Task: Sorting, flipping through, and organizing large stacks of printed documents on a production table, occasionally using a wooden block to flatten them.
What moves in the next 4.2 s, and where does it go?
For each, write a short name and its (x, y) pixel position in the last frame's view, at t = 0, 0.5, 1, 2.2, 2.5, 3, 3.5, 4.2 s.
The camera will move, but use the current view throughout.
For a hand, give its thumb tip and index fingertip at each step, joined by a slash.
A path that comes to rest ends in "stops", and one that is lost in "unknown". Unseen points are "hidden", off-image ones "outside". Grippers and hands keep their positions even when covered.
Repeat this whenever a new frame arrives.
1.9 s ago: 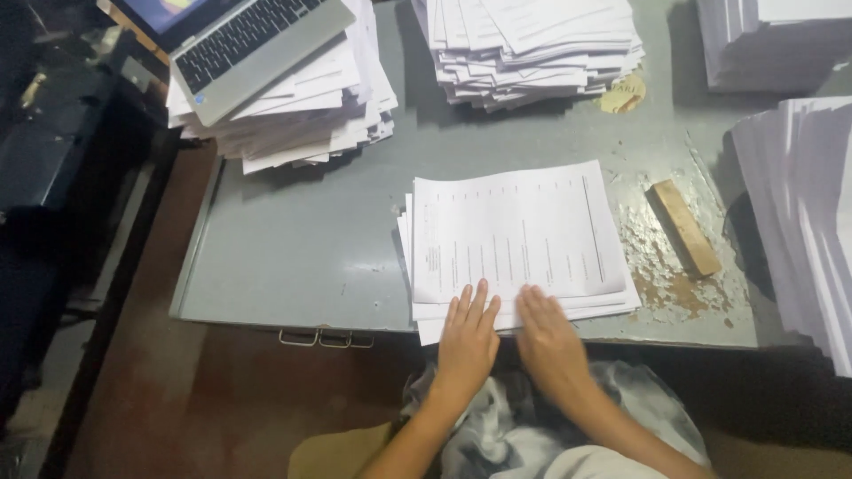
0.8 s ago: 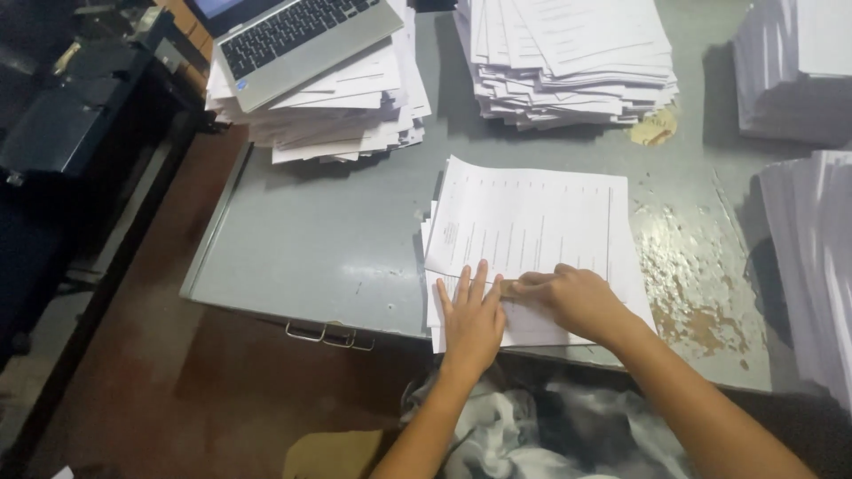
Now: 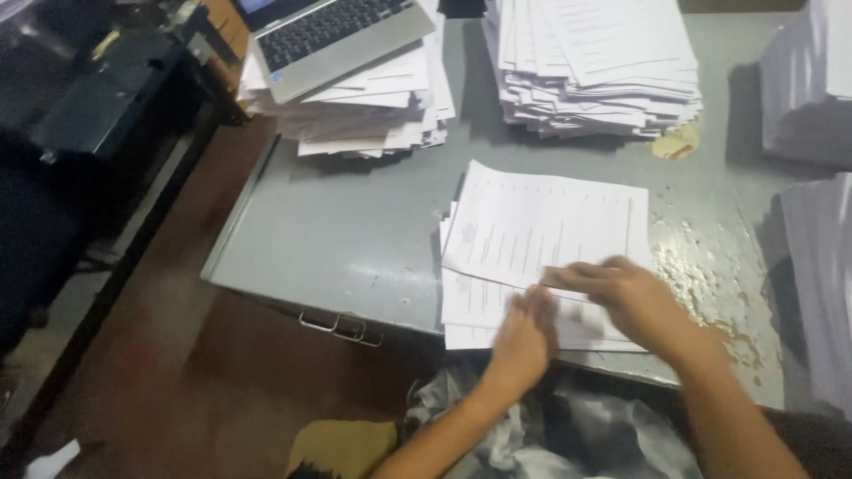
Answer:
wooden block: (586, 282) (486, 270) (509, 275) (749, 314) stops
folded printed sheet: (550, 237) (550, 237) (550, 237) (573, 278) (575, 226) (576, 243) (567, 269) (567, 266)
white printed sheet: hidden hidden hidden hidden (570, 289) (595, 301) (849, 284) hidden
left hand: (550, 325)/(551, 294) (557, 327)/(557, 310) (552, 323)/(552, 291) (504, 273)/(503, 274) (495, 269)/(491, 260) (485, 275)/(486, 264) (523, 331)/(526, 309) (480, 294)/(458, 272)
right hand: (589, 297)/(551, 274) (485, 279)/(462, 264) (508, 284)/(484, 274) (649, 314)/(643, 297) (533, 335)/(535, 310) (587, 349)/(574, 332) outside (567, 335)/(569, 316)

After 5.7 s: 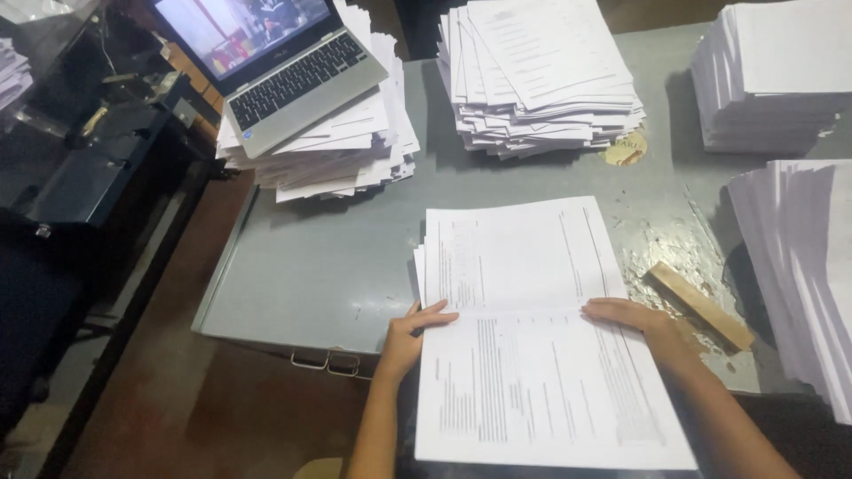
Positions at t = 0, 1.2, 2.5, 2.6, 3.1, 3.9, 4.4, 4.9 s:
wooden block: (700, 306) (700, 306) (700, 306) (700, 306) (645, 273) (689, 293) (488, 295) (512, 296)
folded printed sheet: (532, 326) (522, 246) (522, 254) stops
left hand: (448, 330)/(449, 324) (456, 313)/(440, 306) (504, 343)/(509, 310) (506, 343)/(507, 310) (507, 343)/(505, 313) (516, 350)/(518, 311) (538, 348)/(542, 330) (538, 341)/(537, 311)
right hand: (609, 309)/(592, 300) (592, 310)/(622, 305) (567, 340)/(561, 305) (601, 332)/(598, 301) (637, 284)/(639, 287) (653, 302)/(613, 291) (463, 320)/(443, 322) (491, 314)/(464, 308)

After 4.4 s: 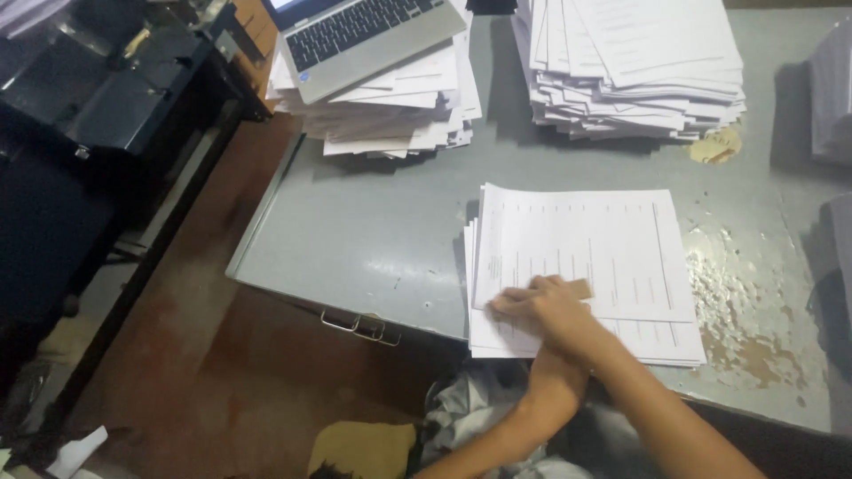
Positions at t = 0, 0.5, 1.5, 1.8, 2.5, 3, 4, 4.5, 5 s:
wooden block: (549, 298) (574, 302) (762, 328) stops
folded printed sheet: (580, 255) (580, 255) (602, 297) (604, 293) (606, 320) (538, 314) (381, 316) (369, 281) (388, 246)
left hand: (587, 359)/(594, 341) (582, 349)/(586, 318) (534, 313)/(528, 314) (502, 340)/(498, 336) (540, 364)/(543, 376) (481, 338)/(485, 342) (265, 348)/(288, 317) (322, 332)/(301, 325) (497, 358)/(499, 318)
right hand: (514, 319)/(492, 317) (544, 317)/(515, 306) (580, 321)/(567, 309) (593, 331)/(592, 322) (550, 370)/(555, 368) (596, 355)/(597, 349) (547, 371)/(545, 335) (565, 372)/(563, 360) (554, 366)/(554, 347)

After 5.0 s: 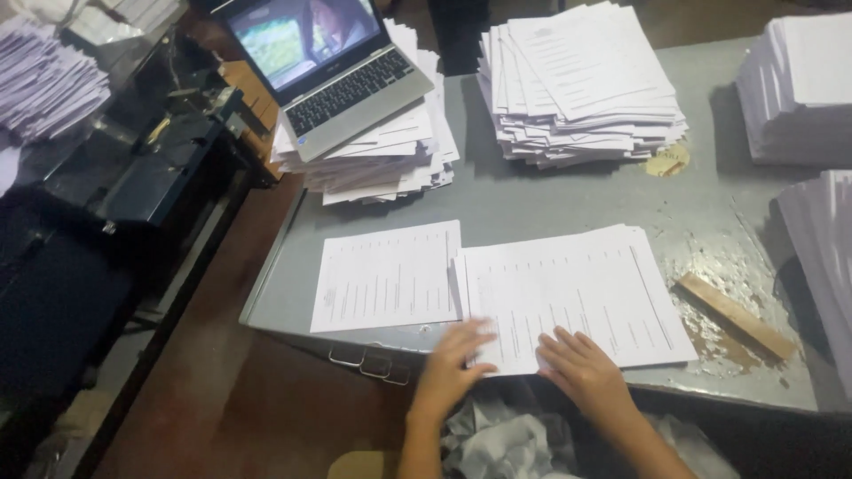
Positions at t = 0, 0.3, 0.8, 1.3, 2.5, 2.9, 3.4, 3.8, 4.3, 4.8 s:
folded printed sheet: (575, 299) (577, 303) (581, 305) (579, 312) (524, 334) (514, 320) (402, 293) (351, 291) (358, 282) (373, 282)
left hand: (488, 366)/(485, 328) (511, 395)/(511, 351) (513, 359)/(515, 361) (501, 362)/(506, 359) (409, 354)/(408, 335) (415, 360)/(397, 356) (367, 335)/(370, 349) (333, 323)/(341, 325) (349, 319)/(360, 334) (321, 313)/(280, 322)
right hand: (543, 369)/(539, 350) (555, 380)/(545, 363) (532, 366)/(525, 357) (557, 364)/(552, 358) (612, 357)/(616, 321) (583, 365)/(621, 322) (534, 374)/(563, 309) (532, 397)/(525, 347) (531, 366)/(526, 336) (651, 337)/(664, 313)

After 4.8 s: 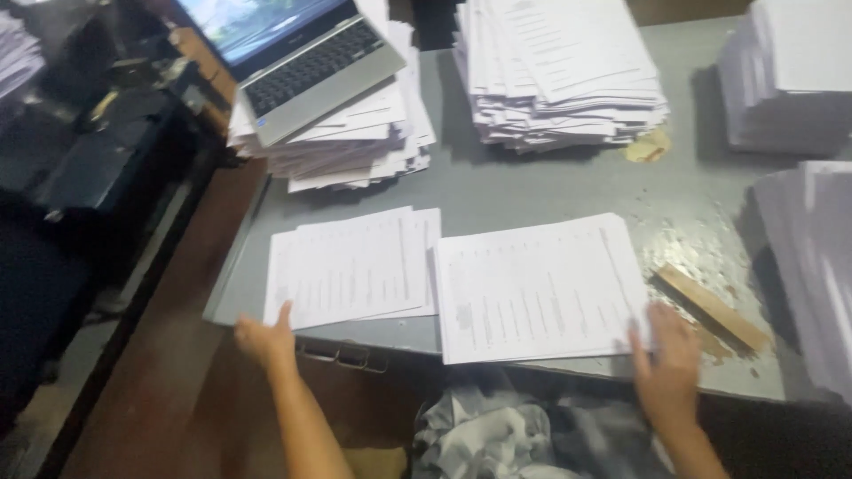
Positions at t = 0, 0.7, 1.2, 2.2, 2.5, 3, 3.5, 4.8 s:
thin stack of folded printed sheets: (543, 290) (543, 290) (543, 290) (543, 290) (547, 293) (547, 321) (546, 363) (581, 307)
folded printed sheet: (423, 259) (423, 259) (423, 259) (471, 247) (546, 299) hidden hidden hidden
folded printed sheet: (346, 270) (345, 297) (364, 277) (458, 241) (543, 291) hidden hidden hidden
left hand: (291, 303)/(247, 313) (294, 346)/(285, 347) (319, 303)/(278, 301) (375, 299)/(368, 290) (466, 313)/(451, 298) (463, 350)/(437, 324) (463, 389)/(464, 379) (457, 307)/(453, 300)
right hand: (631, 331)/(645, 306) (670, 338)/(677, 306) (670, 335)/(707, 305) (674, 337)/(683, 307) (660, 316)/(659, 295) (631, 365)/(657, 332) (641, 406)/(637, 393) (652, 327)/(684, 305)

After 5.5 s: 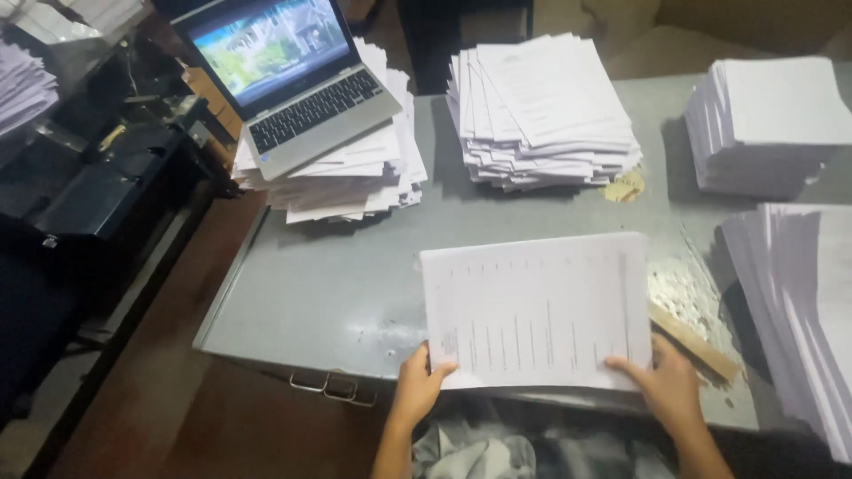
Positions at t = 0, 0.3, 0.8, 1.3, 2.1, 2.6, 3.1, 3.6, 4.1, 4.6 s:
wooden block: (694, 343) (662, 318) (467, 364) (441, 286) (619, 295) (640, 326) (566, 369) (546, 371) (678, 327) (489, 342)
thin stack of folded printed sheets: (537, 313) (539, 329) (541, 332) (546, 335) (529, 325) (525, 330) (540, 326) (543, 322) (536, 328) (535, 328)
left hand: (450, 366)/(447, 346) (462, 374)/(458, 360) (463, 387)/(464, 377) (465, 397)/(466, 404) (483, 401)/(488, 398) (480, 403)/(485, 399) (466, 394)/(486, 402) (484, 399)/(489, 396) (462, 391)/(466, 384) (474, 396)/(477, 377)
right hand: (607, 362)/(631, 343) (660, 330)/(680, 303) (453, 393)/(432, 370) (422, 296)/(413, 286) (614, 304)/(605, 282) (624, 330)/(614, 306) (551, 378)/(530, 360) (531, 377)/(509, 361) (682, 339)/(659, 296) (486, 353)/(462, 333)

